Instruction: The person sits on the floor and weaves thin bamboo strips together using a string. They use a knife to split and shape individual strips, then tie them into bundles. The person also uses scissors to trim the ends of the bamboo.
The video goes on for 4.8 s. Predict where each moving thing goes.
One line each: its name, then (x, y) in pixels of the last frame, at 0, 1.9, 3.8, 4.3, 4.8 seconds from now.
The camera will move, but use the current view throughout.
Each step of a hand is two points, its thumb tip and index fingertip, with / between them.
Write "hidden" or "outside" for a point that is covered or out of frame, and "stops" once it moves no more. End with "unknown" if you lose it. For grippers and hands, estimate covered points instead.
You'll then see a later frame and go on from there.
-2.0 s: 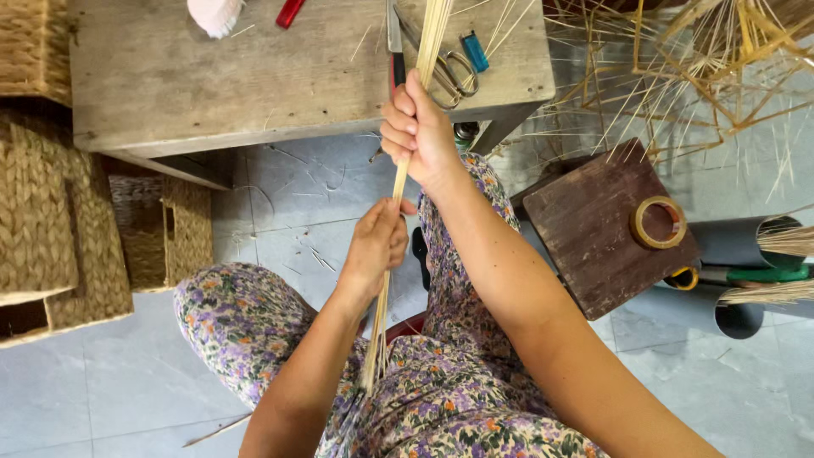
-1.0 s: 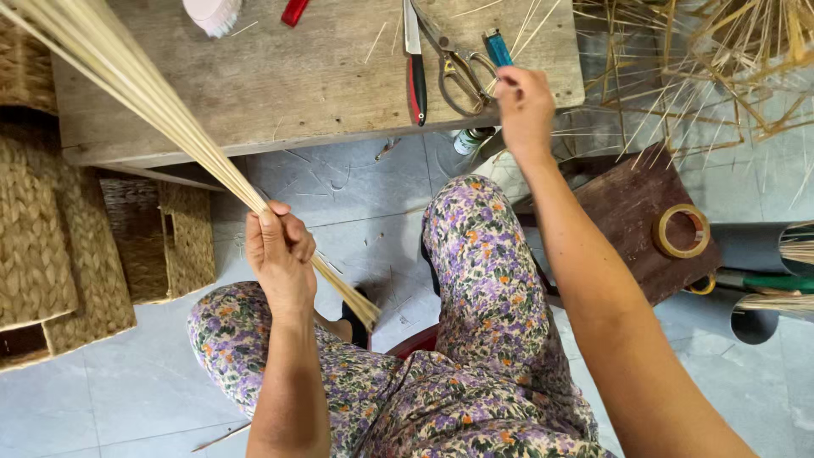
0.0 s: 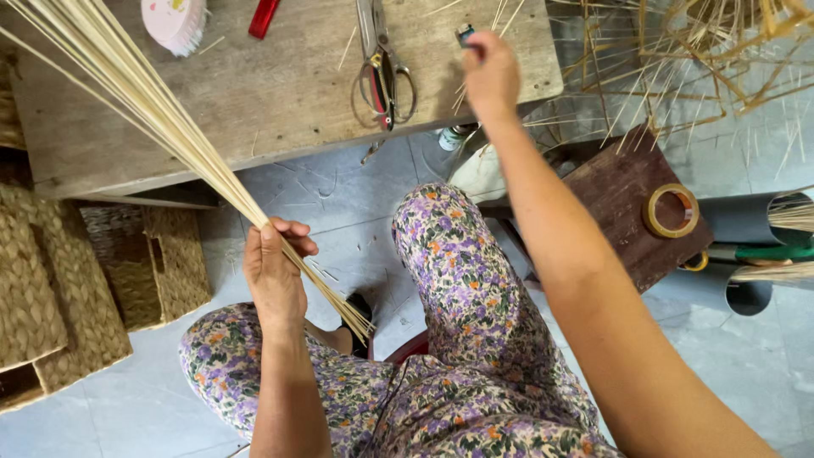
long bundle of pale bamboo strips: (216, 172) (210, 213) hidden hidden (168, 305)
left hand: (265, 228)/(286, 227) (238, 243)/(258, 237) (156, 373)/(155, 364) unknown
right hand: (461, 47)/(465, 33) (533, 124)/(528, 126) unknown

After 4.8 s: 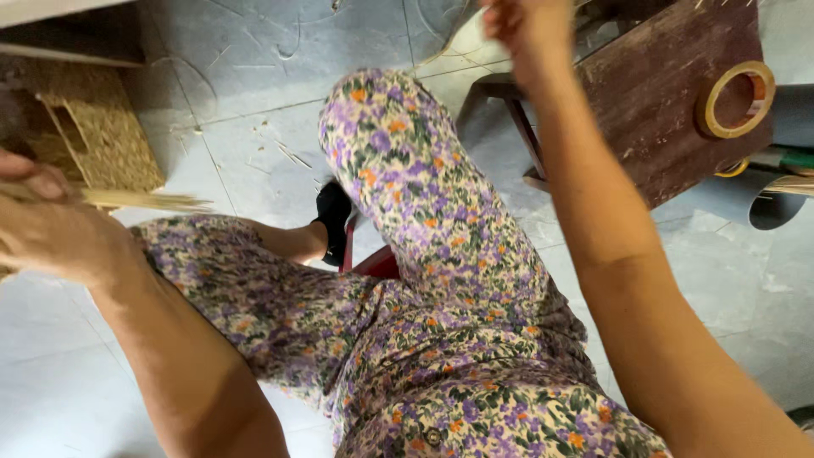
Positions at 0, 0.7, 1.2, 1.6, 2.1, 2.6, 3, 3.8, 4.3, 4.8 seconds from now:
long bundle of pale bamboo strips: (89, 197) (112, 212) (125, 230) (121, 204) (27, 84) (260, 128) (226, 153) (255, 146) (227, 162) (237, 157)
thin bamboo tying strip: hidden (412, 87) (405, 87) (398, 87) (560, 71) (341, 144) (297, 161) (309, 132) (324, 141) (322, 169)
left hand: outside/(43, 176) outside outside outside/(20, 200) (102, 133)/(135, 111) (319, 153)/(309, 129) (302, 167)/(303, 165) (312, 139)/(303, 131) (282, 145)/(277, 122) (294, 154)/(298, 130)

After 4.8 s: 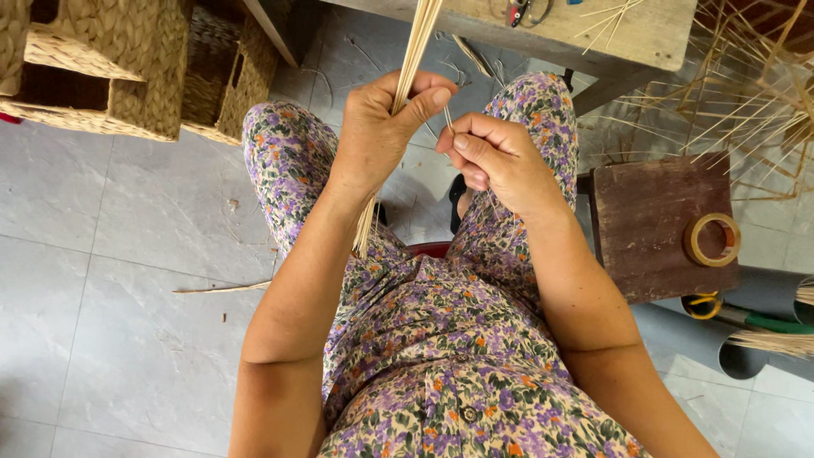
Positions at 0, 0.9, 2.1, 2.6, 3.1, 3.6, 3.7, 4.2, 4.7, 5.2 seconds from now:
long bundle of pale bamboo strips: (406, 83) (446, 106) (431, 119) (520, 77) (466, 143) (442, 126) (446, 120) (438, 121) (440, 121) (422, 110)
thin bamboo tying strip: (448, 117) (455, 114) (409, 141) (417, 133) (429, 128) (419, 145) (423, 155) (421, 148) (430, 141) (433, 136)
left hand: (443, 94)/(447, 87) (424, 131)/(435, 130) (416, 140)/(431, 103) (437, 140)/(435, 136) (438, 144)/(458, 177) (421, 143)/(422, 134) (418, 148)/(424, 122) (422, 152)/(429, 125) (431, 140)/(423, 137) (422, 128)/(412, 124)
right hand: (457, 138)/(443, 148) (485, 99)/(473, 98) (451, 141)/(455, 134) (432, 114)/(440, 111) (458, 141)/(442, 120) (441, 150)/(437, 149) (438, 147)/(432, 150) (427, 157)/(427, 156) (442, 153)/(439, 156) (449, 139)/(456, 132)

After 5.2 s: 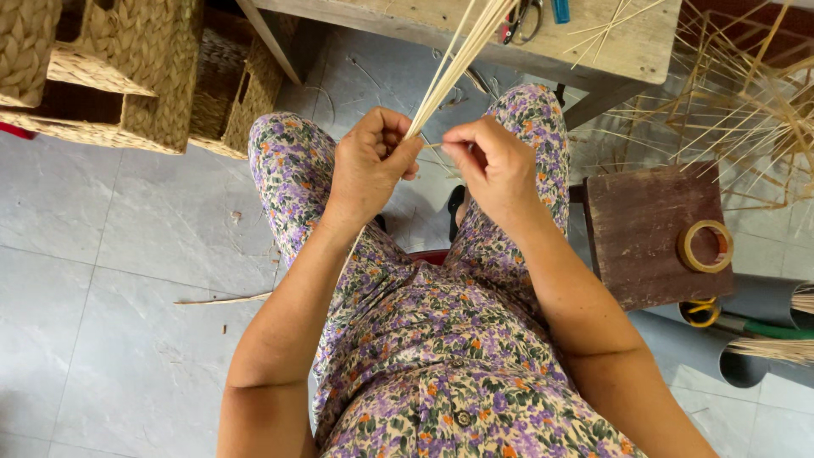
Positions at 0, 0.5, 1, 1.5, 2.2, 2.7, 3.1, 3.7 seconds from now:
long bundle of pale bamboo strips: (420, 121) (430, 122) (434, 120) (426, 122) (428, 120) (440, 126) (444, 122) (407, 79)
thin bamboo tying strip: (430, 145) (435, 138) (437, 134) (442, 129) (428, 135) (435, 141) (435, 141) (401, 100)
left hand: (420, 138)/(410, 134) (432, 138)/(424, 132) (432, 135)/(426, 127) (430, 135)/(423, 127) (418, 136)/(428, 116) (429, 144)/(440, 120) (438, 146)/(439, 121) (407, 104)/(404, 100)
right hand: (445, 148)/(452, 141) (447, 132)/(451, 140) (449, 123)/(451, 138) (459, 117)/(461, 114) (441, 128)/(446, 141) (462, 118)/(459, 141) (446, 133)/(439, 155) (390, 177)/(386, 170)

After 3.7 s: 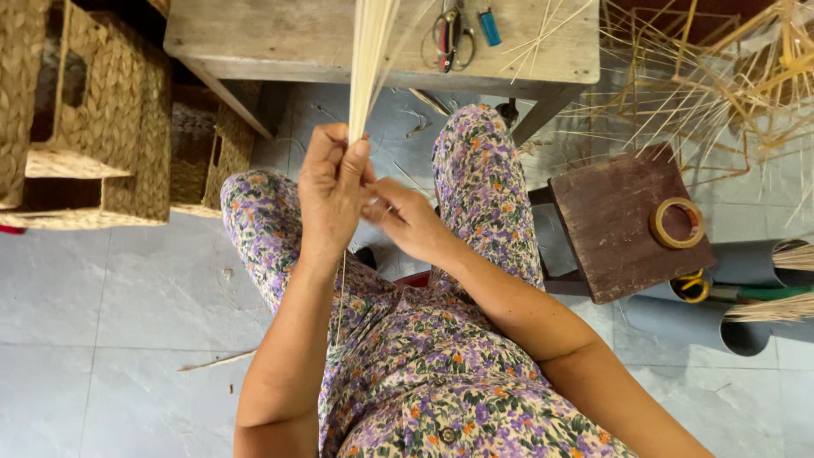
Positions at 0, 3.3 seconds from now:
left hand: (362, 142)/(359, 140) (346, 184)/(352, 195)
right hand: (362, 211)/(358, 205) outside

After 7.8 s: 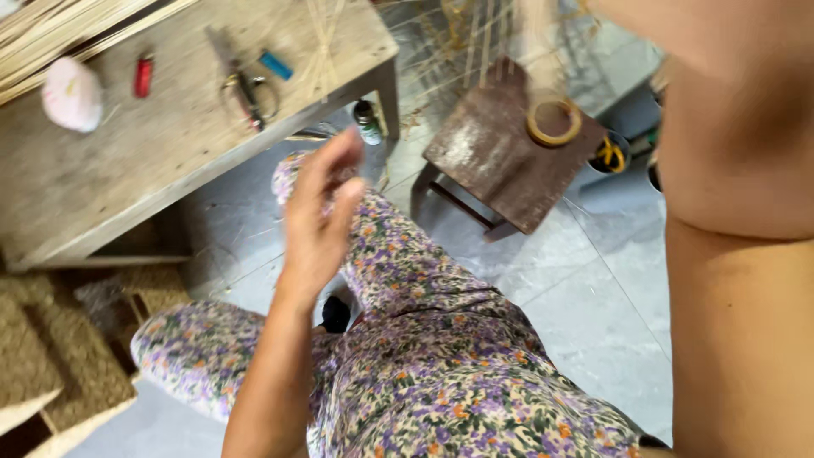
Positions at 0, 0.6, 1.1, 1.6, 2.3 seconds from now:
slim bundle of bamboo strips: hidden (249, 170) (255, 136) (251, 120) (424, 102)
left hand: (355, 184)/(342, 143) (83, 108)/(131, 122) (166, 100)/(182, 103) (289, 202)/(315, 198) (390, 218)/(397, 227)

